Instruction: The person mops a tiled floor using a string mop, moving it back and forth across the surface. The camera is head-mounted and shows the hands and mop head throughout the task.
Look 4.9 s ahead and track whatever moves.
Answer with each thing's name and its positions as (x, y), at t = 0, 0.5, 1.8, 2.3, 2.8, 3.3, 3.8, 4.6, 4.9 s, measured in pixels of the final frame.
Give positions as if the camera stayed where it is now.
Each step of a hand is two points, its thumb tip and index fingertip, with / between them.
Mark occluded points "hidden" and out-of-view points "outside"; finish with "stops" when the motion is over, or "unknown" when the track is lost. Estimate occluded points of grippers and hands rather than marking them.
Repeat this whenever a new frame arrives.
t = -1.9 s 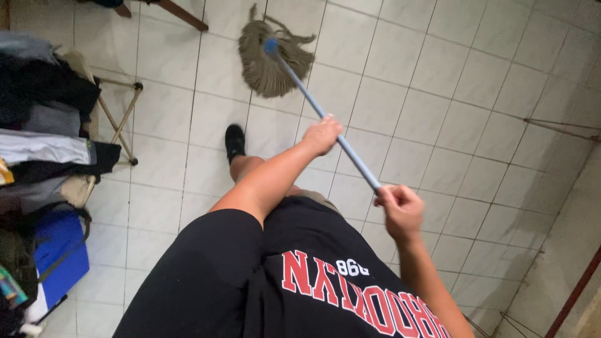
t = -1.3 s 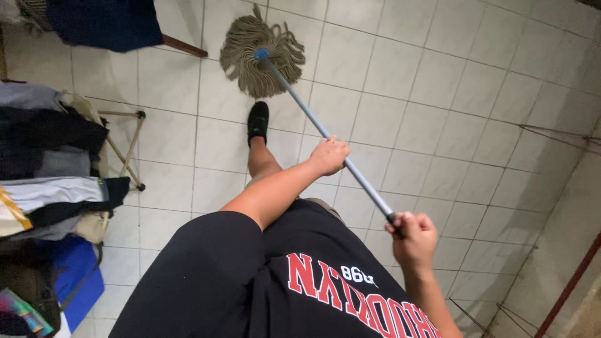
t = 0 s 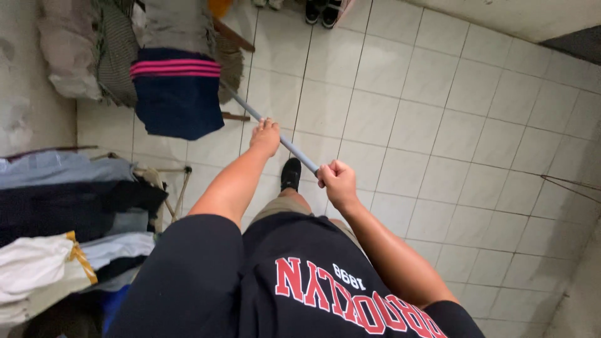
string mop with blue-grey handle: (250, 110) (300, 133) (372, 156) (404, 154) (435, 125) (401, 140) (350, 194) (373, 174) (354, 184)
left hand: (272, 136)/(275, 128) (336, 162)/(334, 160) (393, 173)/(392, 174) (435, 193)/(431, 182) (445, 179)/(436, 164) (390, 216)/(391, 213) (314, 334)/(305, 307) (320, 271)/(318, 252) (286, 309)/(281, 291)
right hand: (321, 166)/(325, 179) (388, 218)/(382, 201) (475, 233)/(461, 212) (528, 257)/(514, 236) (486, 214)/(481, 196) (398, 192)/(383, 177) (312, 246)/(305, 233) (329, 210)/(332, 192) (292, 247)/(297, 224)

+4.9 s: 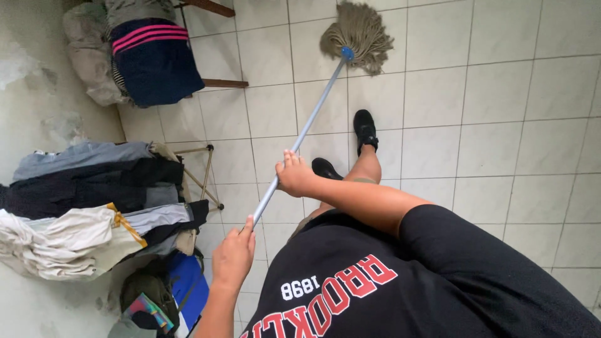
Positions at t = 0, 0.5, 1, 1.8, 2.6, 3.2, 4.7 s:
string mop with blue-grey handle: (321, 100) (394, 9) (342, 56) outside outside (350, 68) (298, 149)
left hand: (252, 236)/(250, 220) (330, 125)/(333, 109) (284, 207)/(277, 185) (361, 95)/(366, 78) (365, 105)/(369, 91) (301, 194)/(294, 171) (244, 258)/(249, 241)
right hand: (277, 186)/(280, 162) (354, 85)/(360, 59) (301, 154)/(303, 137) (381, 70)/(383, 44) (391, 85)/(388, 65) (310, 155)/(313, 124) (282, 200)/(284, 190)

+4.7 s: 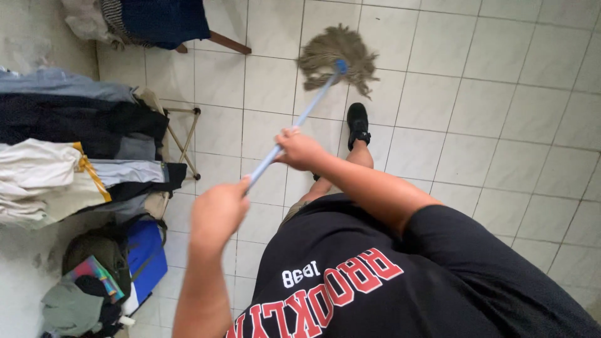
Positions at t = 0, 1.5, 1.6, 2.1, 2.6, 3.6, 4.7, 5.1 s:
string mop with blue-grey handle: (312, 104) (511, 150) (510, 153) (477, 157) (503, 141) (540, 122) (589, 135) outside
left hand: (243, 200)/(248, 186) (419, 200)/(429, 187) (413, 208)/(420, 195) (403, 223)/(400, 206) (408, 200)/(419, 185) (434, 164)/(439, 155) (506, 199)/(513, 180) (541, 164)/(552, 151)
right hand: (280, 159)/(283, 151) (436, 173)/(443, 155) (430, 180)/(434, 158) (399, 185)/(401, 180) (425, 171)/(435, 150) (467, 145)/(469, 127) (500, 172)/(501, 154) (573, 149)/(574, 133)

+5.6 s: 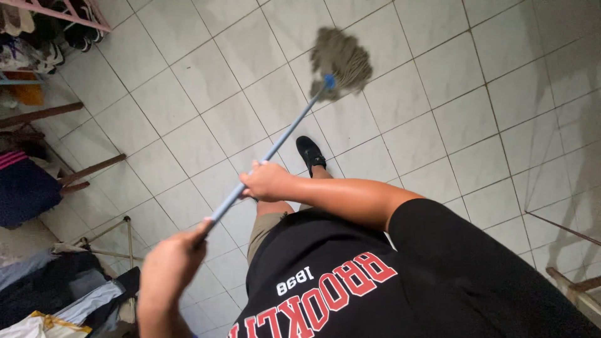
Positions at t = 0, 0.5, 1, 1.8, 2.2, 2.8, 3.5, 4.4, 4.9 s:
string mop with blue-grey handle: (295, 123) (365, 101) (291, 167) (323, 190) (303, 216) (471, 156) (444, 177) (406, 147) (441, 96)
left hand: (199, 247)/(210, 224) (285, 175)/(295, 155) (203, 276)/(214, 253) (249, 267)/(252, 261) (231, 314)/(226, 302) (395, 229)/(400, 211) (377, 272)/(375, 252) (350, 266)/(339, 253) (367, 191)/(377, 168)
right hand: (245, 193)/(247, 178) (325, 139)/(325, 130) (247, 218)/(248, 207) (282, 219)/(285, 210) (260, 257)/(267, 242) (416, 185)/(415, 171) (382, 216)/(383, 209) (344, 203)/(341, 188) (395, 146)/(398, 132)

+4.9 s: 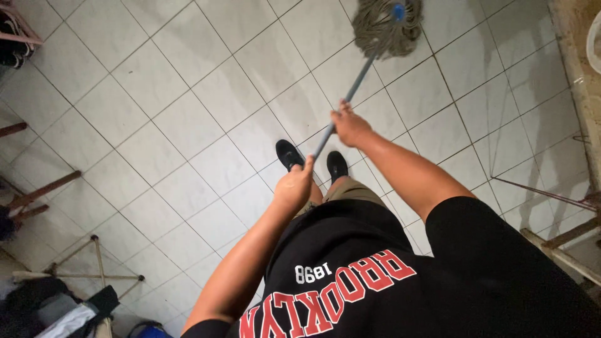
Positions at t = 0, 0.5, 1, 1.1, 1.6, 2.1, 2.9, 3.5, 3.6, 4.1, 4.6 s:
string mop with blue-grey handle: (363, 71) (306, 86) (412, 24) (433, 18) (357, 66) (440, 42) (436, 58) (382, 107) (349, 128) (379, 148) (326, 182)
left hand: (305, 177)/(311, 152) (224, 213)/(224, 191) (347, 119)/(351, 99) (370, 116)/(378, 94) (324, 199)/(318, 176) (378, 136)/(386, 116) (373, 142)/(377, 127) (316, 219)/(319, 199) (302, 249)/(296, 229) (326, 244)/(327, 230) (275, 307)/(271, 287)
right hand: (333, 129)/(334, 115) (261, 157)/(262, 146) (361, 82)/(363, 70) (385, 77)/(385, 65) (309, 144)/(300, 133) (383, 99)/(384, 91) (376, 109)/(371, 95) (329, 160)/(326, 149) (311, 178)/(303, 168) (348, 183)/(341, 176) (292, 219)/(285, 210)

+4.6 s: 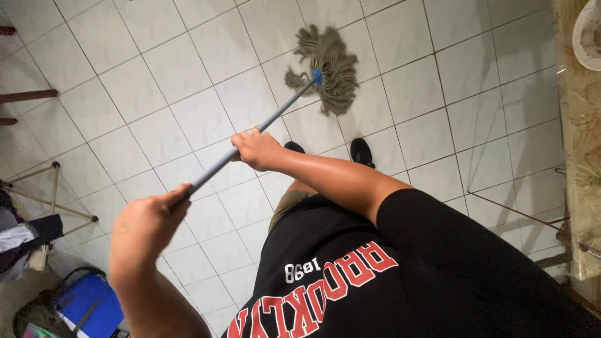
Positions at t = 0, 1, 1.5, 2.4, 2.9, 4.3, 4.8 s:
string mop with blue-grey handle: (281, 111) (417, 108) (458, 125) (348, 147) (316, 171) (409, 173) (493, 190)
left hand: (185, 207)/(188, 189) (346, 197)/(348, 180) (389, 175)/(390, 168) (280, 223)/(281, 213) (239, 257)/(241, 247) (358, 252)/(351, 239) (425, 232)/(431, 220)
right hand: (243, 153)/(239, 143) (346, 145)/(348, 133) (402, 146)/(399, 134) (306, 176)/(308, 165) (276, 199)/(277, 188) (352, 192)/(356, 179) (444, 198)/(448, 191)

